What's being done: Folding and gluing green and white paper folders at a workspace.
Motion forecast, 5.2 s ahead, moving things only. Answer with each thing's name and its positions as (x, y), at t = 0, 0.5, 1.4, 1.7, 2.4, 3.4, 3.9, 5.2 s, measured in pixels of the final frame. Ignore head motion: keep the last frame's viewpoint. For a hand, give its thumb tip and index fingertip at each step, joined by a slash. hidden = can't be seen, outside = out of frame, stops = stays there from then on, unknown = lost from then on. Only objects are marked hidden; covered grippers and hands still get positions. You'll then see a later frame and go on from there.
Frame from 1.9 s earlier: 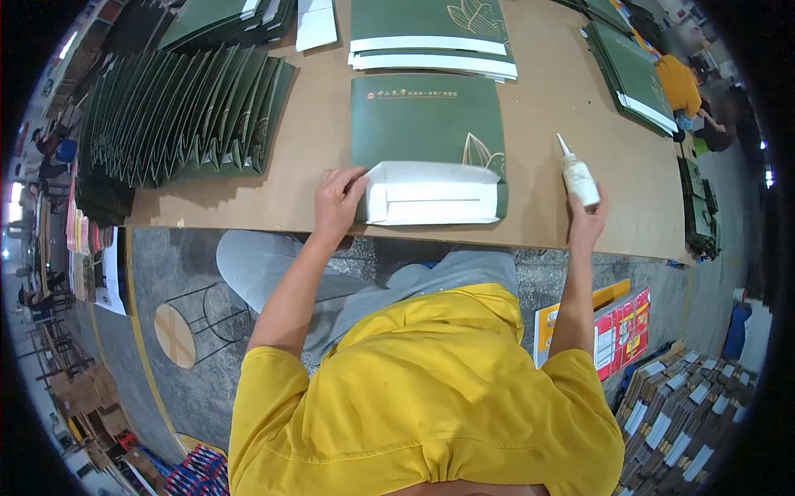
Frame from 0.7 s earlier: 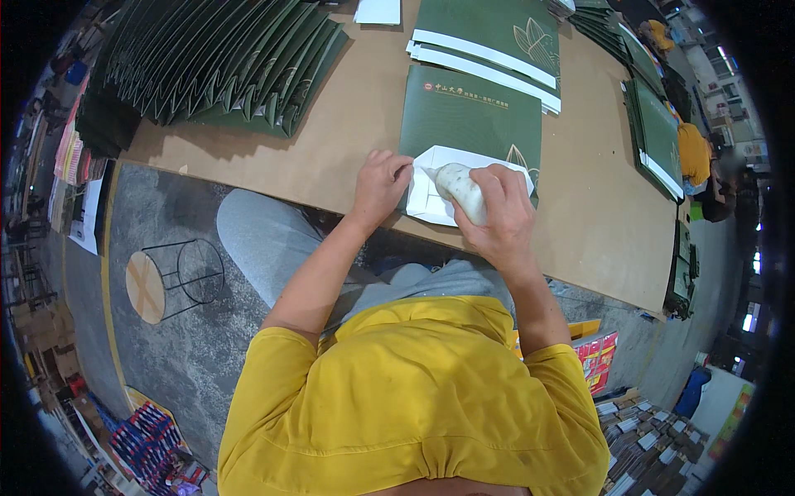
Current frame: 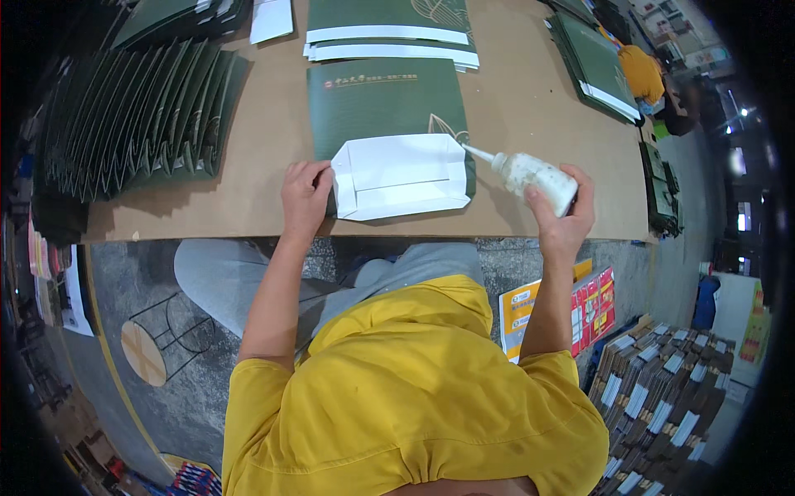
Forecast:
white glue bottle: (537, 181) (511, 180) (393, 204) (395, 208) (418, 224) (505, 218) (522, 207) (447, 221)
right hand: (532, 187)/(562, 168) (509, 186)/(532, 165) (394, 212)/(396, 172) (397, 214)/(398, 178) (420, 230)/(424, 197) (501, 222)/(519, 195) (521, 209)/(542, 184) (445, 225)/(458, 195)

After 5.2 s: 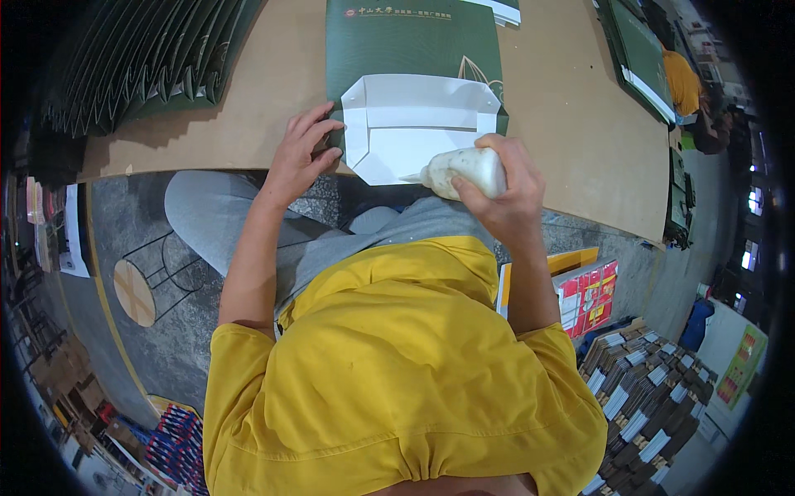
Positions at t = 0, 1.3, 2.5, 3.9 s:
white glue bottle: (465, 172) (567, 144) stops
green and white paper folder: (416, 77) (415, 82) (411, 84) (241, 29)
left hand: (335, 152)/(339, 123) (328, 126)/(339, 105) (356, 137)/(338, 127) (255, 55)/(252, 24)
right hand: (461, 177)/(481, 145) (527, 137)/(555, 116) (452, 143)/(478, 126) outside

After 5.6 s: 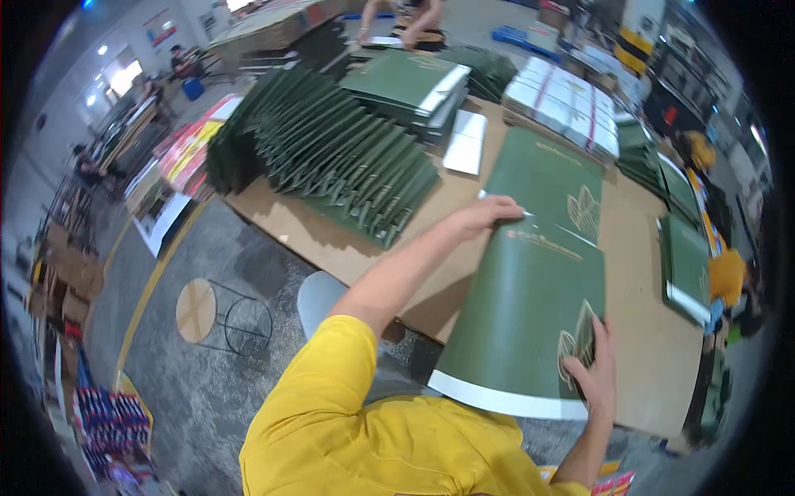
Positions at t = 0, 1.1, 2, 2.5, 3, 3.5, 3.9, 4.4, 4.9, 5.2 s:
green and white paper folder: (532, 316) (489, 311) (489, 309) (497, 310) (502, 309) (501, 306) (505, 298) (515, 295) (512, 303) (509, 305)
left hand: (520, 213)/(518, 219) (459, 277)/(453, 247) (441, 232)/(437, 233) (455, 236)/(450, 236) (463, 247)/(471, 229) (466, 242)/(473, 221) (438, 292)/(436, 271) (446, 299)/(458, 277) (414, 318)/(436, 309) (417, 321)/(435, 312)
right hand: (565, 361)/(594, 317) (540, 240)/(537, 240) (546, 265)/(555, 272) (553, 263)/(557, 271) (552, 286)/(564, 273) (534, 348)/(545, 323) (536, 336)/(548, 314) (541, 332)/(551, 318) (544, 371)/(540, 356) (544, 372)/(538, 359)

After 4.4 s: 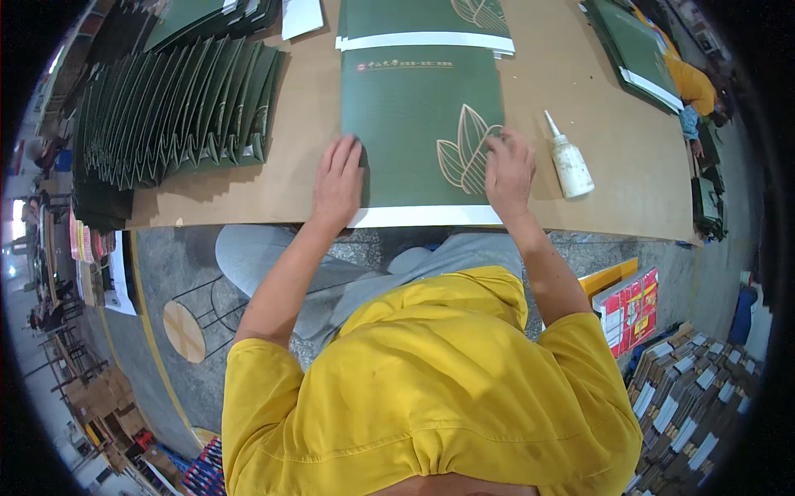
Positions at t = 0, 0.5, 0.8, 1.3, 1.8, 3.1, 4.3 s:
left hand: (359, 172)/(357, 142) (339, 210)/(354, 189) (343, 213)/(355, 192) (340, 202)/(347, 190) (342, 199)/(349, 192) (340, 188)/(343, 185) (343, 173)/(350, 178)
right hand: (488, 158)/(492, 138) (512, 200)/(499, 185) (513, 202)/(498, 190) (510, 201)/(499, 192) (513, 198)/(500, 190) (395, 172)/(385, 169) (370, 207)/(364, 196)

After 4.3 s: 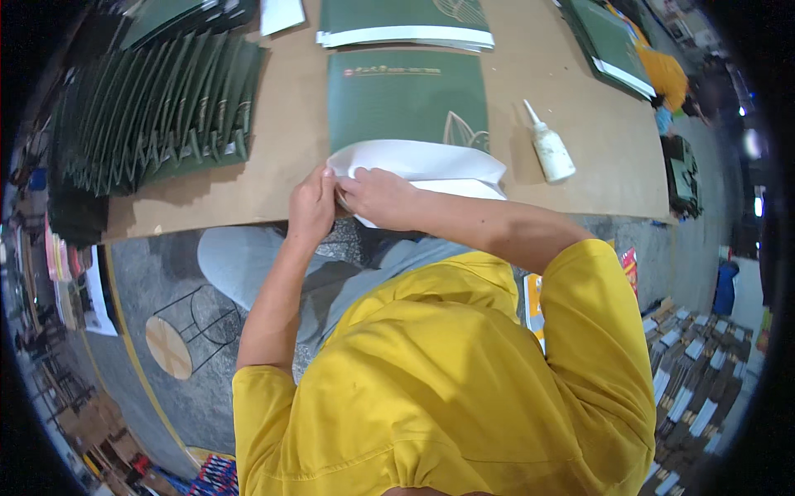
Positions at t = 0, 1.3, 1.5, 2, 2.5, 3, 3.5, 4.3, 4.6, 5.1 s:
left hand: (330, 167)/(336, 172) (475, 185)/(475, 177) (482, 185)/(482, 178) (474, 184)/(481, 170) (472, 190)/(479, 161) (411, 207)/(416, 182) (416, 206)/(403, 179) (395, 174)/(360, 140) (387, 172)/(356, 142) (339, 172)/(335, 151)
right hand: (356, 201)/(349, 191) (500, 170)/(485, 177) (499, 180)/(491, 174) (503, 171)/(504, 171) (517, 149)/(498, 143) (426, 177)/(452, 139) (419, 173)/(448, 135) (415, 170)/(438, 133) (423, 172)/(441, 134) (476, 155)/(469, 139)

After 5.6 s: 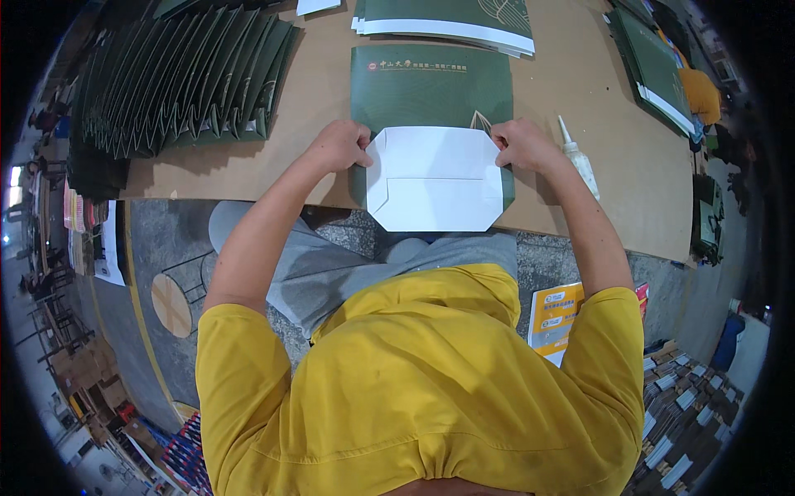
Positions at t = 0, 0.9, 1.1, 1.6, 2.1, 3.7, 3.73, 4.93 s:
white glue bottle: (581, 169) (581, 169) (581, 169) (581, 169) (581, 169) (581, 169) (581, 169) (494, 152)
green and white paper folder: (432, 134) (437, 135) (431, 140) (434, 140) (434, 128) (430, 125) (430, 125) (444, 105)
left hand: (365, 164)/(359, 150) (386, 204)/(398, 181) (368, 226)/(385, 191) (364, 209)/(371, 197) (371, 205)/(370, 196) (403, 172)/(402, 133) (398, 171)/(399, 134) (387, 144)/(384, 138)
right hand: (502, 160)/(505, 148) (477, 217)/(475, 179) (489, 234)/(480, 193) (494, 227)/(493, 209) (498, 204)/(494, 197) (463, 156)/(489, 121) (472, 158)/(498, 125) (492, 168)/(520, 128)

